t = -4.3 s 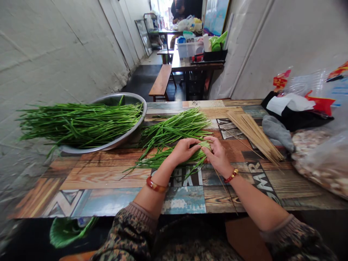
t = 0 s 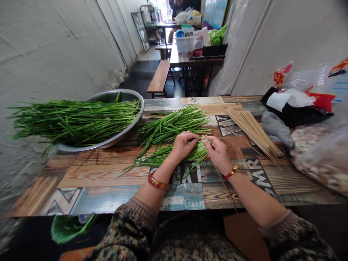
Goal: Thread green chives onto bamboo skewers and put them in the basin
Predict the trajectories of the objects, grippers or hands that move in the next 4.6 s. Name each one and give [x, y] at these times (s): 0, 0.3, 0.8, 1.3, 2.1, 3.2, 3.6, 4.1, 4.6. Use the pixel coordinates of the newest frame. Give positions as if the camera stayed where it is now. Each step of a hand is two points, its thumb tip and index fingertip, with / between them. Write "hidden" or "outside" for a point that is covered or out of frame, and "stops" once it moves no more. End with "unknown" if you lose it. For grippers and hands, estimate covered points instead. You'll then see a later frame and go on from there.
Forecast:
bamboo skewer threaded with green chives: [193, 154] [193, 154] [193, 154] [193, 154] [193, 153] [187, 150] stops
left hand: [198, 140]/[201, 141] [196, 138]/[199, 140] [197, 138]/[199, 140] [197, 140]/[201, 141] [198, 139]/[200, 141] [196, 134]/[194, 142] [191, 131]/[192, 135] stops
right hand: [204, 142]/[201, 141] [204, 143]/[201, 140] [204, 143]/[201, 140] [204, 143]/[201, 141] [204, 143]/[204, 139] [203, 147]/[202, 150] [204, 146]/[203, 151] [203, 147]/[202, 150] [203, 147]/[200, 148]

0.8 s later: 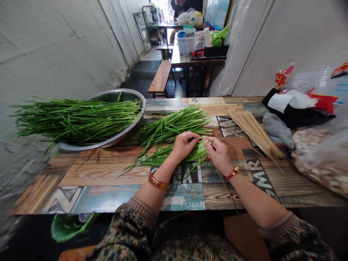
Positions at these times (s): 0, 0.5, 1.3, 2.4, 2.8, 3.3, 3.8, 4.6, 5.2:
bamboo skewer threaded with green chives: [194, 154] [194, 154] [194, 154] [188, 150] stops
left hand: [198, 139]/[201, 140] [198, 140]/[202, 141] [199, 139]/[201, 141] [197, 135]/[195, 142] [192, 131]/[193, 135] stops
right hand: [205, 143]/[202, 140] [205, 143]/[202, 141] [205, 143]/[205, 139] [204, 147]/[203, 150] [205, 146]/[204, 151] [204, 147]/[203, 150] stops

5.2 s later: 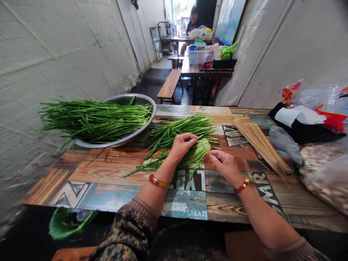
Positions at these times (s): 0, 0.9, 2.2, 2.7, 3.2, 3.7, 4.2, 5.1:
bamboo skewer threaded with green chives: [194, 154] [193, 155] [193, 156] [194, 156] [195, 158] [203, 164] [200, 160] [196, 169]
left hand: [199, 140]/[199, 140] [199, 142]/[196, 144] [203, 143]/[200, 150] [205, 143]/[199, 151] [208, 149]/[204, 151] [213, 156]/[209, 157] [207, 152]/[204, 154] [194, 131]/[195, 130]
right hand: [209, 155]/[206, 156] [209, 156]/[206, 157] [209, 156]/[206, 160] [209, 155]/[208, 161] [210, 154]/[211, 162] [212, 148]/[211, 151] [210, 147]/[207, 150] [216, 150]/[213, 155]

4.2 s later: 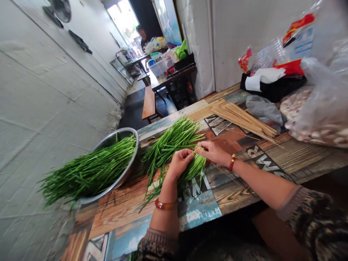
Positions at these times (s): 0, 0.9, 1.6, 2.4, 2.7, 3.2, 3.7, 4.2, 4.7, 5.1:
bamboo skewer threaded with green chives: [194, 166] [192, 176] [195, 171] [195, 164] [195, 164] [196, 165] [196, 166] [196, 168] [193, 165] [195, 169]
green chive stalk: hidden hidden hidden [177, 160] [177, 162] [177, 164] [177, 165] [177, 169] hidden hidden
left hand: [196, 155]/[195, 158] [173, 145]/[176, 142] [192, 141]/[193, 142] [194, 145]/[194, 146] [194, 145]/[194, 145] [194, 145]/[194, 147] [194, 147]/[194, 149] [196, 150]/[196, 151] [193, 149]/[194, 153] [196, 150]/[199, 155]
right hand: [196, 150]/[196, 153] [201, 151]/[203, 155] [204, 150]/[203, 153] [197, 146]/[194, 147] [197, 146]/[194, 146] [198, 147]/[194, 147] [197, 147]/[198, 146] [197, 149]/[196, 143] [204, 141]/[198, 141] [197, 150]/[195, 146]

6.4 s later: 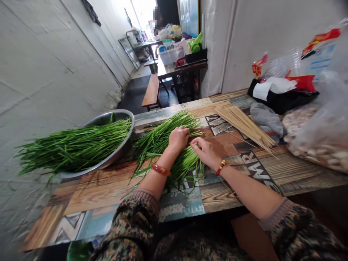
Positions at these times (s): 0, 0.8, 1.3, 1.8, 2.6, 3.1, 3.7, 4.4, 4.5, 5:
bamboo skewer threaded with green chives: [186, 162] [184, 161] [184, 161] [185, 161] [185, 161] [185, 161] [185, 161] [184, 160] [181, 158] [177, 155]
green chive stalk: hidden [166, 150] [166, 155] [166, 156] [167, 156] [168, 157] [168, 158] hidden hidden hidden
left hand: [188, 135]/[188, 136] [186, 137]/[188, 138] [189, 142]/[189, 143] [188, 142]/[190, 143] [188, 142]/[190, 144] [188, 143]/[189, 146] [187, 144]/[190, 146] [188, 148]/[190, 146] [186, 145]/[186, 145] [180, 141]/[178, 142]
right hand: [192, 144]/[190, 145] [192, 143]/[191, 144] [192, 145]/[189, 143] [192, 145]/[189, 143] [192, 144]/[190, 143] [192, 144]/[192, 140] [192, 144]/[191, 140] [196, 139]/[192, 136] [203, 133]/[197, 132] [193, 148]/[193, 150]

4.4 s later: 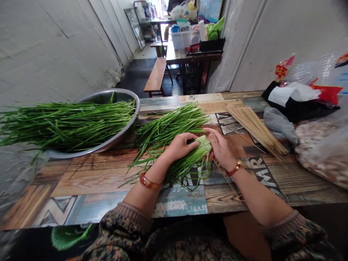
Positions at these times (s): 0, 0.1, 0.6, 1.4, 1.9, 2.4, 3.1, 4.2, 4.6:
bamboo skewer threaded with green chives: [192, 156] [190, 154] [185, 150] [184, 152] [186, 151] [187, 152] [190, 150] [187, 154] [192, 159]
left hand: [199, 144]/[200, 142] [197, 140]/[196, 141] [192, 135]/[188, 136] [196, 136]/[196, 140] [195, 134]/[193, 141] [197, 135]/[194, 141] [197, 132]/[197, 140] [196, 137]/[193, 141] [202, 143]/[200, 145]
right hand: [210, 135]/[204, 131] [219, 130]/[210, 127] [204, 145]/[203, 147] [205, 146]/[203, 147] [207, 144]/[208, 150] [207, 145]/[208, 151] [211, 145]/[211, 150] [207, 148]/[206, 155] [203, 141]/[200, 141]

